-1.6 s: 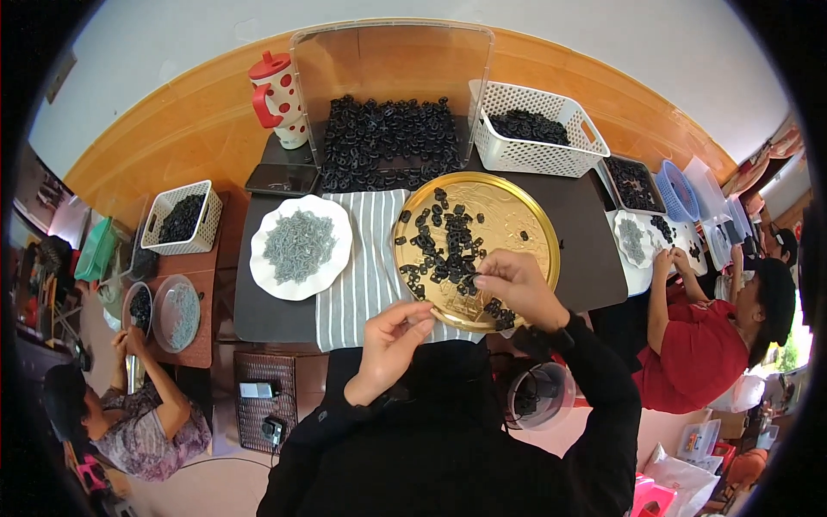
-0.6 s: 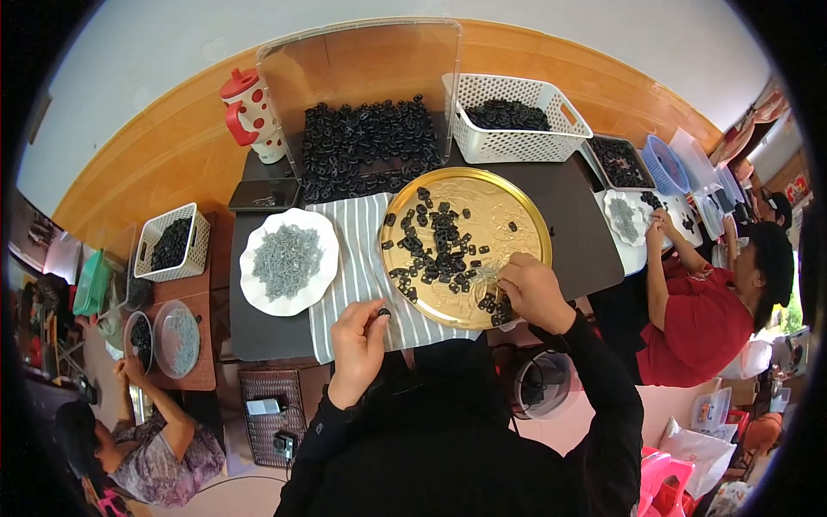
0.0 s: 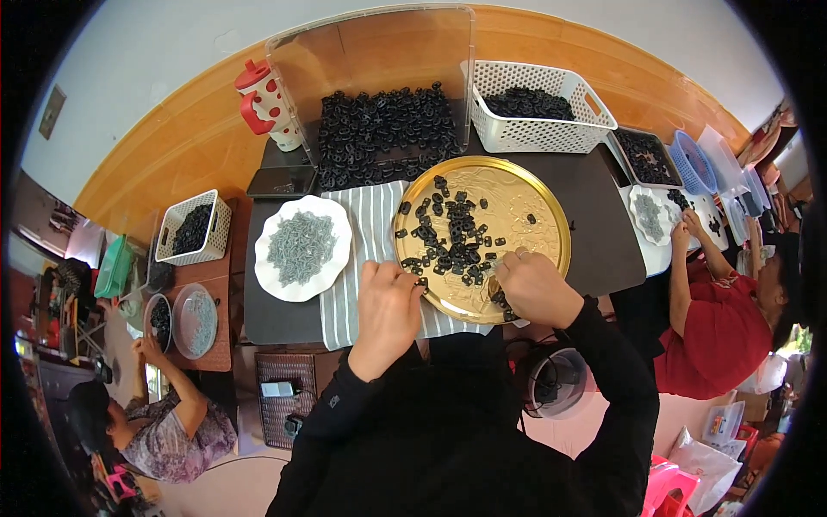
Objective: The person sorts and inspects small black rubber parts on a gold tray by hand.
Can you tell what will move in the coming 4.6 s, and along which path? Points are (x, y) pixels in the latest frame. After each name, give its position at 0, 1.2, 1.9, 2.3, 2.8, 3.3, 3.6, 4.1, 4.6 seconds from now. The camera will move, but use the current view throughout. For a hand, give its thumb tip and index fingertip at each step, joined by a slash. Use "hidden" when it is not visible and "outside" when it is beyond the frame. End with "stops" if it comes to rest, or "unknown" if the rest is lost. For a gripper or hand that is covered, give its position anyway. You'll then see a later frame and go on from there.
black oval cap: hidden hidden (388, 297) (388, 297) (388, 297) (389, 297) (388, 305) (387, 320) (405, 312)
small black slotted piece: (421, 282) (429, 296) (422, 310) (422, 312) (414, 315) (359, 313) (359, 314) (356, 319) (386, 323)
left hand: (416, 288)/(415, 280) (421, 301)/(427, 283) (417, 318)/(419, 300) (417, 318)/(418, 301) (408, 321)/(409, 306) (357, 319)/(353, 303) (356, 322)/(354, 306) (354, 326)/(352, 310) (385, 331)/(384, 315)
right hand: (512, 287)/(512, 278) (508, 289)/(508, 284) (436, 310)/(433, 307) (432, 310)/(430, 307) (426, 308)/(425, 307) (408, 302)/(401, 287) (413, 320)/(397, 302) (412, 318)/(396, 306) (414, 316)/(406, 304)

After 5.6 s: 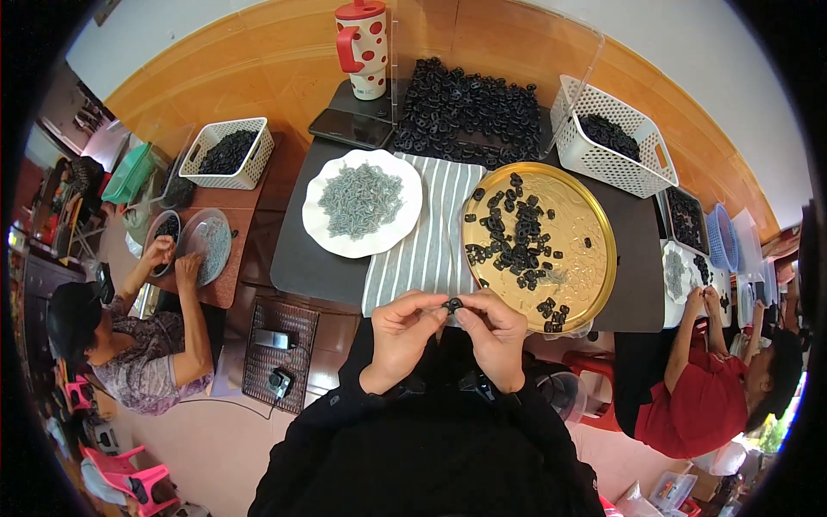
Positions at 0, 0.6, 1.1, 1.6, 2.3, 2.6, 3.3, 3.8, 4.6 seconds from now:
black oval cap: (455, 304) (456, 307) (458, 310) (457, 316) (463, 328) (465, 329) hidden hidden hidden
left hand: (441, 312)/(447, 298) (451, 319)/(452, 294) (451, 322)/(455, 296) (452, 330)/(455, 303) (463, 344)/(463, 316) (468, 344)/(465, 321) (453, 323)/(460, 298) (452, 326)/(458, 310) (491, 323)/(502, 304)
right hand: (462, 310)/(458, 299) (466, 310)/(461, 298) (457, 325)/(462, 303) (461, 325)/(463, 308) (468, 333)/(473, 318) (470, 331)/(476, 321) (635, 170)/(629, 162) (528, 242)/(524, 228) (508, 313)/(506, 309)

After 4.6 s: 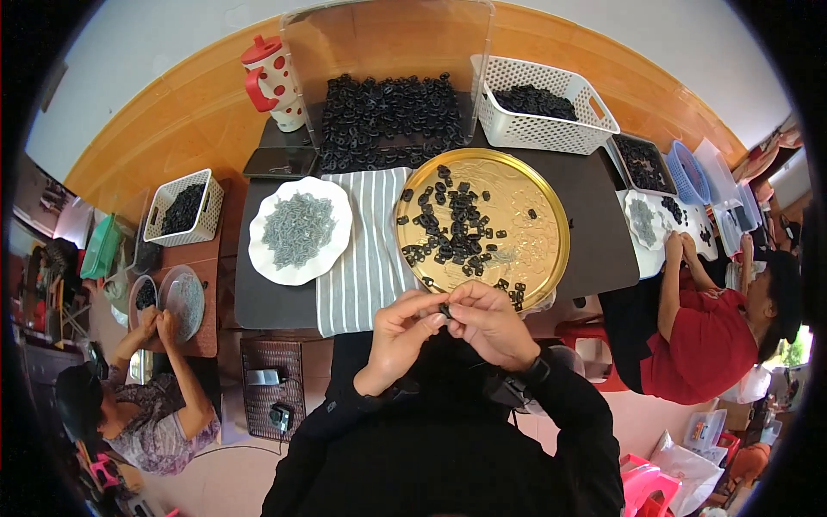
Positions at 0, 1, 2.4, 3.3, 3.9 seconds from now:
black oval cap: (445, 310) (412, 301) (390, 285) stops
left hand: (442, 318)/(448, 297) (408, 307)/(413, 291) (465, 290)/(472, 286) (440, 272)/(440, 261) (427, 278)/(423, 274)
right hand: (457, 304)/(454, 301) (519, 275)/(519, 271) (482, 290)/(478, 268) (507, 282)/(505, 275) (501, 288)/(498, 283)

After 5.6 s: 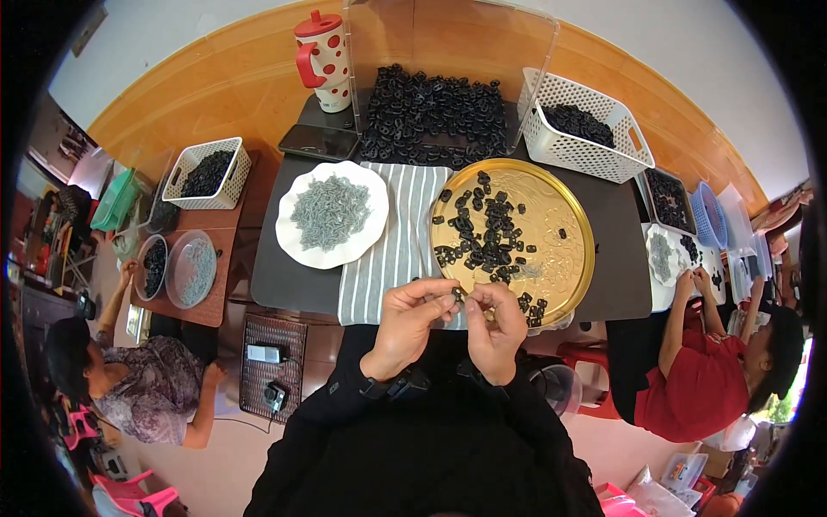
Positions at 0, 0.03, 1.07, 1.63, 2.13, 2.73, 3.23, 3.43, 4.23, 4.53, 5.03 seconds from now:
black oval cap: (417, 283) (417, 283) (417, 283) (417, 283) (417, 283) (415, 284) (429, 293) (441, 288) (438, 298) stops
small black slotted piece: (457, 295) (457, 295) (453, 304) (453, 310) (447, 310) (377, 290) (400, 300) (419, 306) stops
left hand: (449, 299)/(456, 283) (449, 299)/(455, 282) (445, 304)/(454, 298) (445, 310)/(455, 303) (440, 310)/(449, 300) (372, 293)/(377, 282) (394, 303)/(401, 289) (415, 312)/(422, 291) (424, 315)/(432, 295) stops
right hand: (471, 301)/(477, 289) (471, 301)/(477, 289) (466, 308)/(472, 288) (463, 312)/(465, 294) (459, 309)/(461, 294) (436, 295)/(427, 277) (438, 305)/(432, 294) (451, 291)/(447, 282) (449, 302)/(448, 294) stops

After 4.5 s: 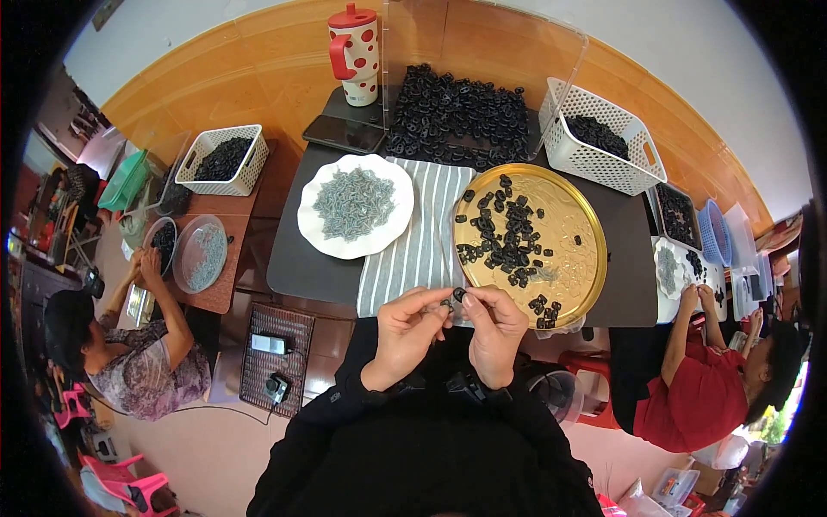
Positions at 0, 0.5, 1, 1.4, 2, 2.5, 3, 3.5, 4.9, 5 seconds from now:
black oval cap: (459, 295) (459, 293) (454, 297) (455, 301) (456, 303) (455, 303) (460, 309) (462, 316) (475, 334) hidden
left hand: (443, 310)/(452, 290) (444, 309)/(453, 291) (443, 309)/(448, 288) (446, 313)/(452, 292) (446, 311)/(453, 289) (443, 310)/(451, 291) (450, 317)/(456, 294) (452, 323)/(458, 303) (452, 336)/(460, 318) (448, 327)/(455, 307)
right hand: (468, 299)/(469, 291) (467, 298)/(469, 290) (463, 302)/(462, 295) (466, 304)/(464, 297) (453, 317)/(461, 291) (455, 316)/(461, 293) (459, 318)/(465, 295) (458, 326)/(467, 301) (482, 338)/(480, 321) (530, 299)/(525, 286)

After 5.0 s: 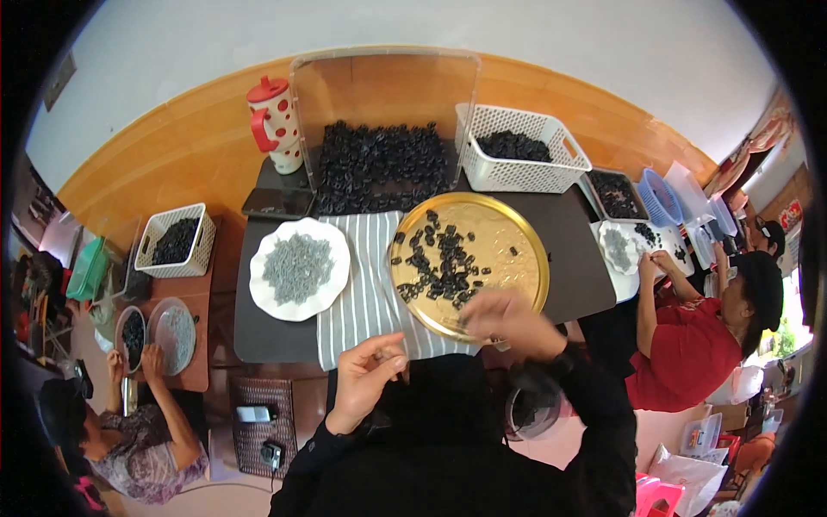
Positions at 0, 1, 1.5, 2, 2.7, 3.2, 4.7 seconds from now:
small black slotted piece: hidden hidden hidden (437, 316) (442, 328) (436, 330) (439, 337)
left hand: (405, 361)/(407, 341) (400, 358)/(403, 344) (429, 335)/(430, 316) (432, 315)/(432, 312) (434, 333)/(438, 321) (434, 336)/(439, 323) (435, 342)/(440, 329)
right hand: (475, 317)/(467, 306) (457, 263)/(449, 251) (447, 306)/(444, 301) (433, 327)/(431, 318) (451, 329)/(444, 306) (504, 292)/(501, 288) (509, 307)/(506, 299)

